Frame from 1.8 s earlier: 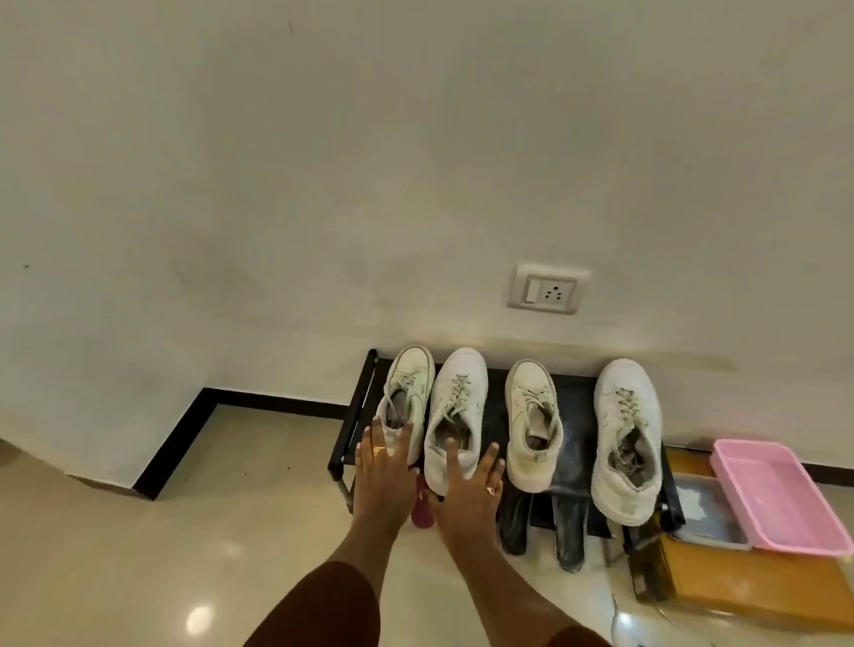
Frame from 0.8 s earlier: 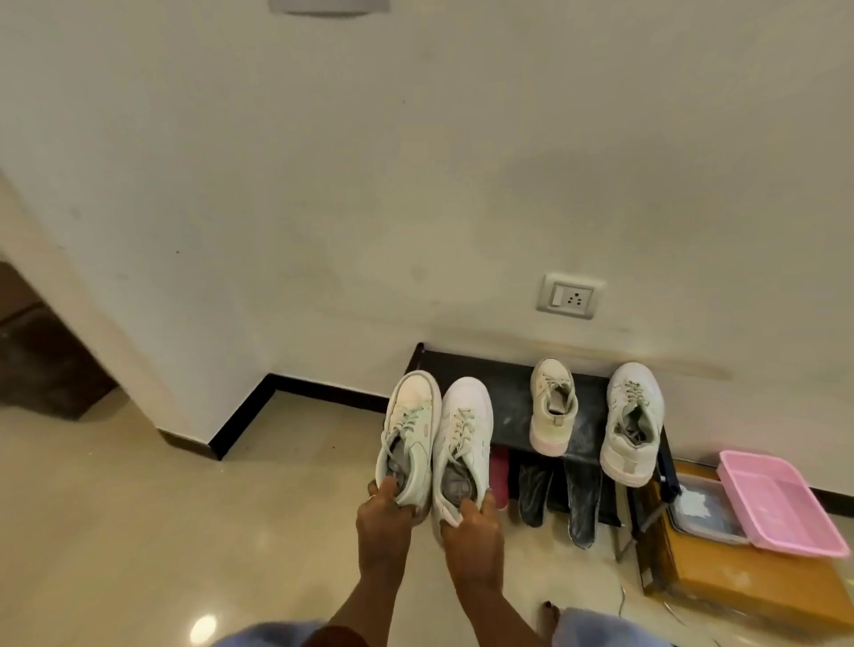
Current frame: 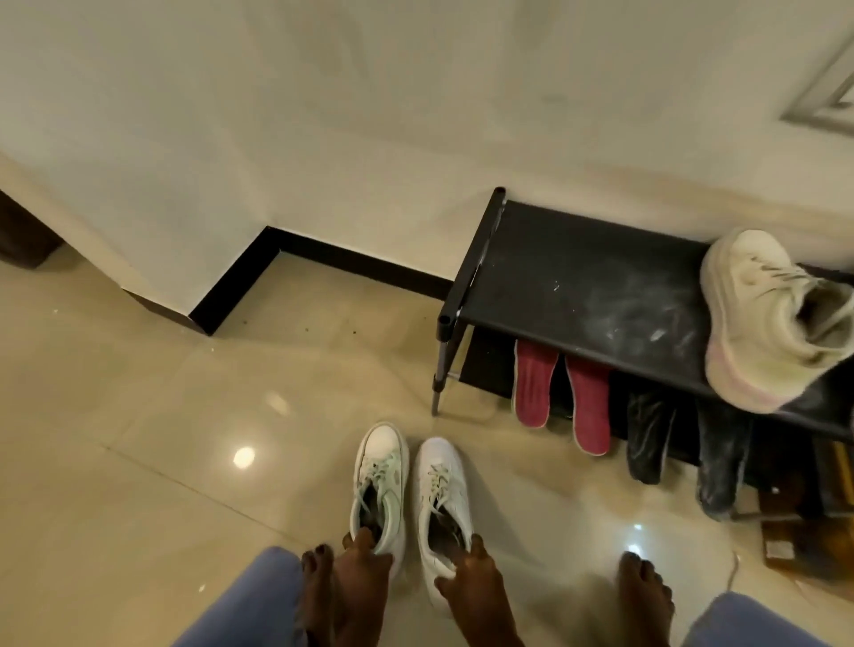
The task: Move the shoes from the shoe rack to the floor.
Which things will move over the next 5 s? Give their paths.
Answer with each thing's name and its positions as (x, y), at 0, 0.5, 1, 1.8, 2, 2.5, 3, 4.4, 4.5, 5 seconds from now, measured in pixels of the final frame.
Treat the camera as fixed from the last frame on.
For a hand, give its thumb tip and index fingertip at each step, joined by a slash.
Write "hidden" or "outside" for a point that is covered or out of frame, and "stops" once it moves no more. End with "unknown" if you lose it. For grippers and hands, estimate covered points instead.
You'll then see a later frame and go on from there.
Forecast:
small off-white sneaker with green laces: (380, 491) (381, 478) (390, 477) stops
large white sneaker: (443, 511) (432, 493) (442, 485) stops
small off-white sneaker with pink heel: (774, 320) (774, 320) (774, 320) (758, 311) (774, 337) (719, 573) (538, 598) (526, 487) stops
large white sneaker: outside outside outside outside outside outside outside (690, 567) stops
pink insole: (534, 384) (534, 384) (534, 384) (534, 384) (534, 384) (534, 384) (534, 384) (555, 382) (549, 380) (545, 406)
pink insole: (590, 406) (590, 406) (590, 406) (590, 406) (590, 406) (590, 406) (590, 406) (602, 406) (598, 403) (610, 427)
left hand: (390, 542)/(373, 528) (387, 549)/(382, 546) (515, 515)/(493, 478) (797, 375)/(769, 345) (831, 427)/(789, 384) outside outside/(536, 626) (541, 399)/(519, 404) (534, 390)/(509, 398) (522, 447)/(511, 436)
right hand: (435, 569)/(437, 531) (437, 575)/(442, 552) (556, 536)/(585, 516) outside outside outside outside (609, 448)/(604, 468) (599, 433)/(599, 455) (589, 486)/(593, 471)

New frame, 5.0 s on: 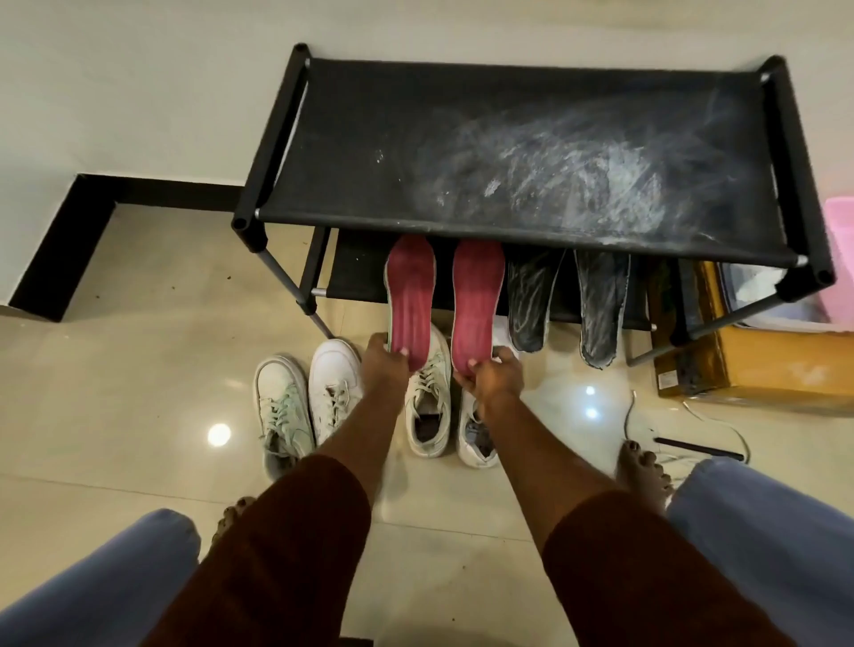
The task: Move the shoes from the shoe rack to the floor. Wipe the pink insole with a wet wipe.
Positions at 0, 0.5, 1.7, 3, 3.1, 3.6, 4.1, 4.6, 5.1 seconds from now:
pink insole: (410, 300) (415, 514) (419, 539) (473, 509) stops
pink insole: (476, 304) (475, 534) (466, 544) (462, 529) stops
black insole: (531, 299) (531, 299) (531, 299) (541, 303) (546, 326) (545, 427) (534, 437) (537, 425) (537, 425)
black insole with grey streaks: (602, 307) (602, 307) (602, 307) (617, 322) (617, 346) (602, 453) (595, 458) (597, 486) (597, 486)
left hand: (402, 348)/(393, 340) (401, 593)/(398, 582) (401, 549)/(387, 536) (573, 366)/(508, 320) (578, 407)/(511, 357) (568, 501)/(517, 445) (550, 494)/(511, 454) (751, 374)/(737, 362) (766, 318)/(752, 291)
right hand: (473, 369)/(473, 353) (494, 618)/(482, 614) (481, 566)/(487, 563) (570, 389)/(615, 387) (565, 435)/(616, 430) (565, 524)/(607, 525) (562, 514)/(597, 521) (773, 399)/(770, 388) (767, 281)/(751, 259)

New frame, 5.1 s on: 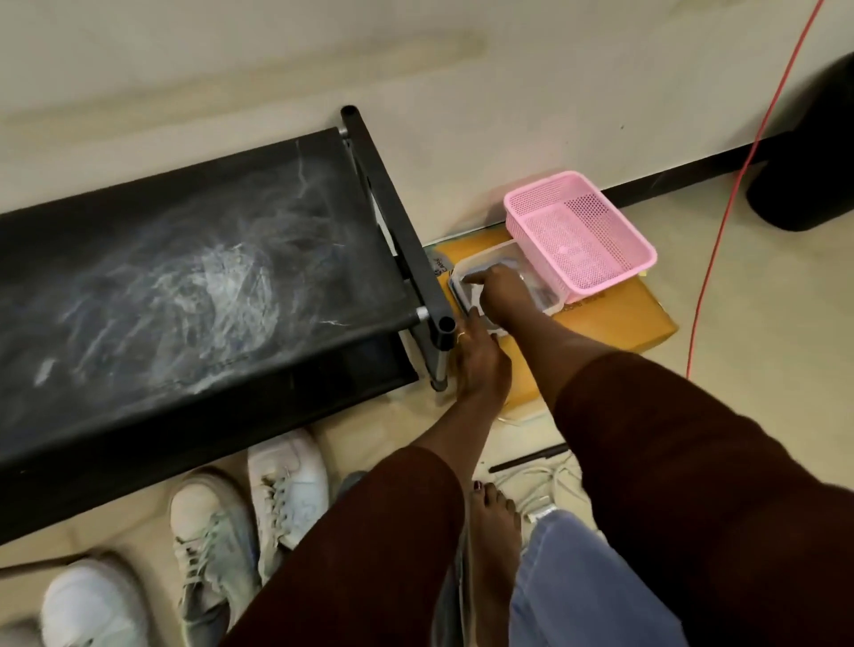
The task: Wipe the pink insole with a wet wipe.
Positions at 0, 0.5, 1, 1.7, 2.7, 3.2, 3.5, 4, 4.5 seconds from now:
white wet wipe: (478, 296) (499, 294) (435, 530) outside outside outside hidden hidden hidden
left hand: (490, 336)/(475, 310) (482, 366)/(471, 333) (393, 601)/(377, 563) outside outside unknown
right hand: (487, 292)/(470, 274) (508, 292)/(504, 293) (428, 551)/(453, 514) outside outside unknown

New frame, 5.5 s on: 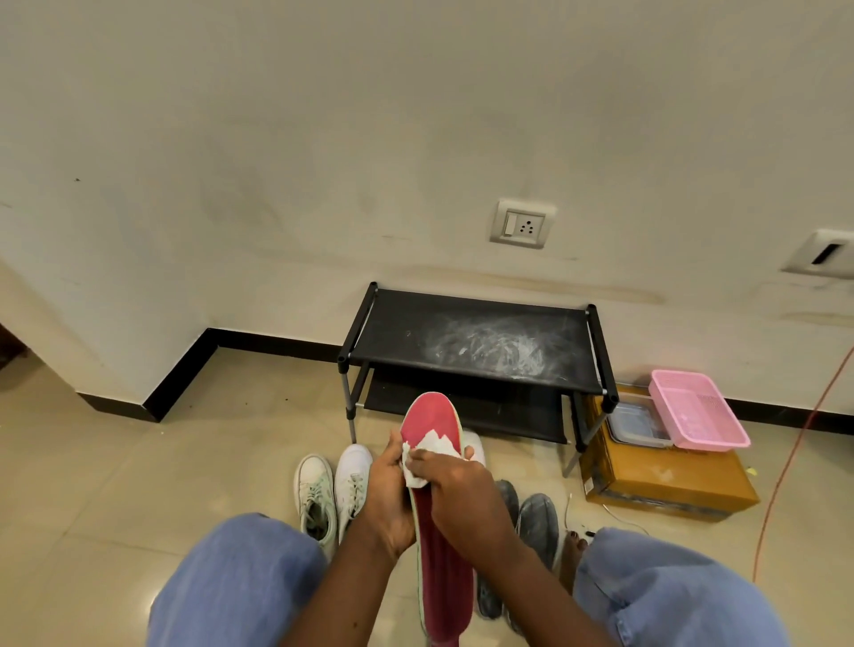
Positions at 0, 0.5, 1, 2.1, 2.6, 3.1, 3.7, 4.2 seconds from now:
pink insole: (439, 518) (438, 509) (430, 506) (432, 509) (429, 508) (421, 501) (421, 495) (424, 484)
white wet wipe: (428, 455) (441, 407) (456, 416) (422, 405) (422, 404) (403, 426) (410, 420) (420, 426)
left hand: (406, 430)/(458, 440) (400, 423)/(453, 428) (395, 426)/(445, 438) (388, 415)/(445, 418) (401, 417)/(444, 420) (381, 418)/(427, 419) (384, 421)/(432, 420) (382, 420)/(434, 419)
right hand: (427, 470)/(405, 453) (429, 420)/(411, 402) (480, 422)/(459, 402) (424, 427)/(404, 392) (413, 422)/(410, 384) (411, 445)/(386, 415) (412, 434)/(398, 401) (428, 437)/(418, 403)

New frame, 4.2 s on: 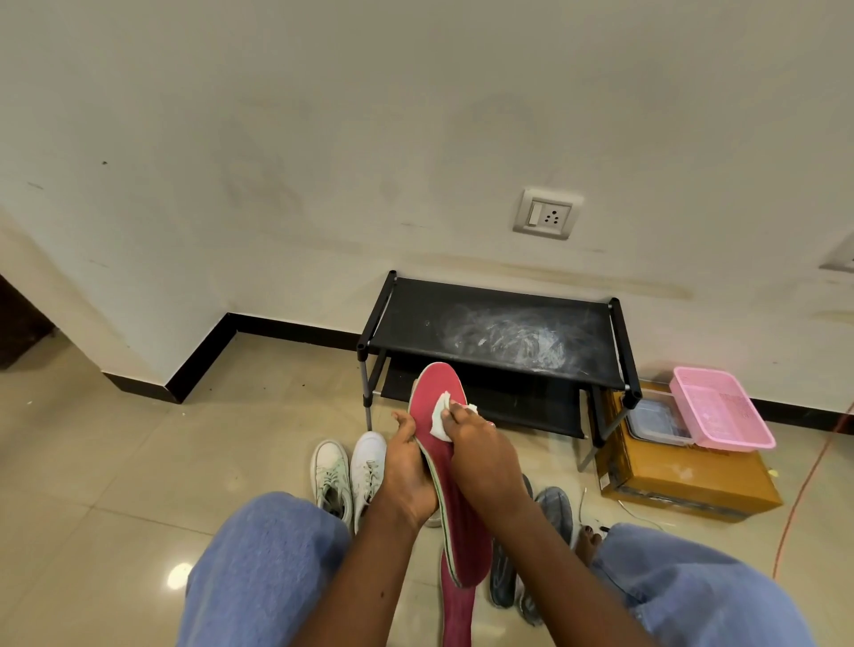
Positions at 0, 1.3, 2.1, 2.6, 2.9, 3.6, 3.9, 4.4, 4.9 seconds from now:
pink insole: (448, 474) (423, 425) (420, 420) (415, 415) (441, 434) (439, 429) (441, 429) (421, 417) (433, 416)
white wet wipe: (444, 416) (418, 452) (437, 466) (427, 470) (472, 386) (441, 440) (422, 426) (414, 474) (422, 427)
left hand: (407, 408)/(460, 410) (384, 403)/(434, 404) (375, 399)/(427, 389) (381, 394)/(443, 395) (410, 392)/(468, 404) (405, 399)/(466, 410) (409, 399)/(463, 406) (396, 388)/(443, 397) (399, 399)/(454, 405)
right hand: (452, 427)/(442, 393) (419, 489)/(403, 468) (449, 474)/(433, 462) (438, 449)/(424, 462) (477, 394)/(457, 374) (445, 432)/(434, 428) (424, 419)/(415, 407) (422, 465)/(408, 456) (433, 428)/(415, 420)

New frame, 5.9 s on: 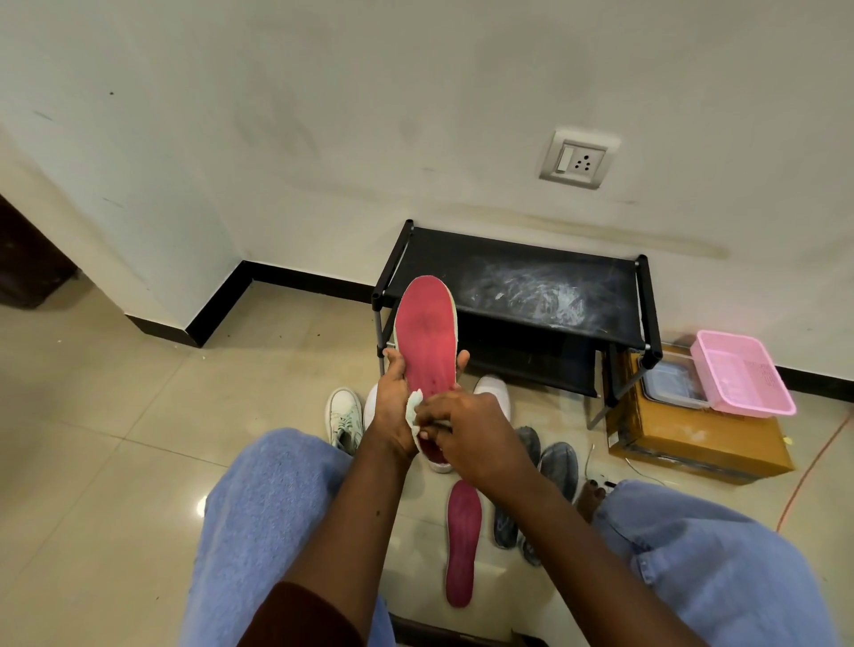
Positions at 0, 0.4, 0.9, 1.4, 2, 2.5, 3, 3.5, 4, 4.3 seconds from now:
pink insole: (428, 365) (442, 362) (428, 358) (436, 353) (430, 361) (435, 358) (441, 356) (441, 358) (444, 357) (448, 339)
white wet wipe: (415, 412) (430, 367) (438, 411) (449, 363) (456, 420) (416, 426) (427, 410) (430, 402) (422, 398) (426, 378)
left hand: (395, 343)/(448, 350) (439, 344)/(470, 347) (406, 345)/(446, 345) (416, 346)/(466, 352) (410, 339)/(454, 343) (409, 346)/(465, 353) (414, 348)/(470, 356) (429, 342)/(473, 348) (427, 342)/(476, 352) (416, 337)/(468, 340)
right hand: (427, 414)/(410, 405) (443, 362)/(426, 359) (439, 411)/(425, 398) (454, 356)/(448, 349) (457, 402)/(450, 389) (439, 442)/(415, 436) (444, 425)/(421, 417) (444, 404)/(423, 390) (439, 397)/(422, 392) (439, 386)/(425, 373)

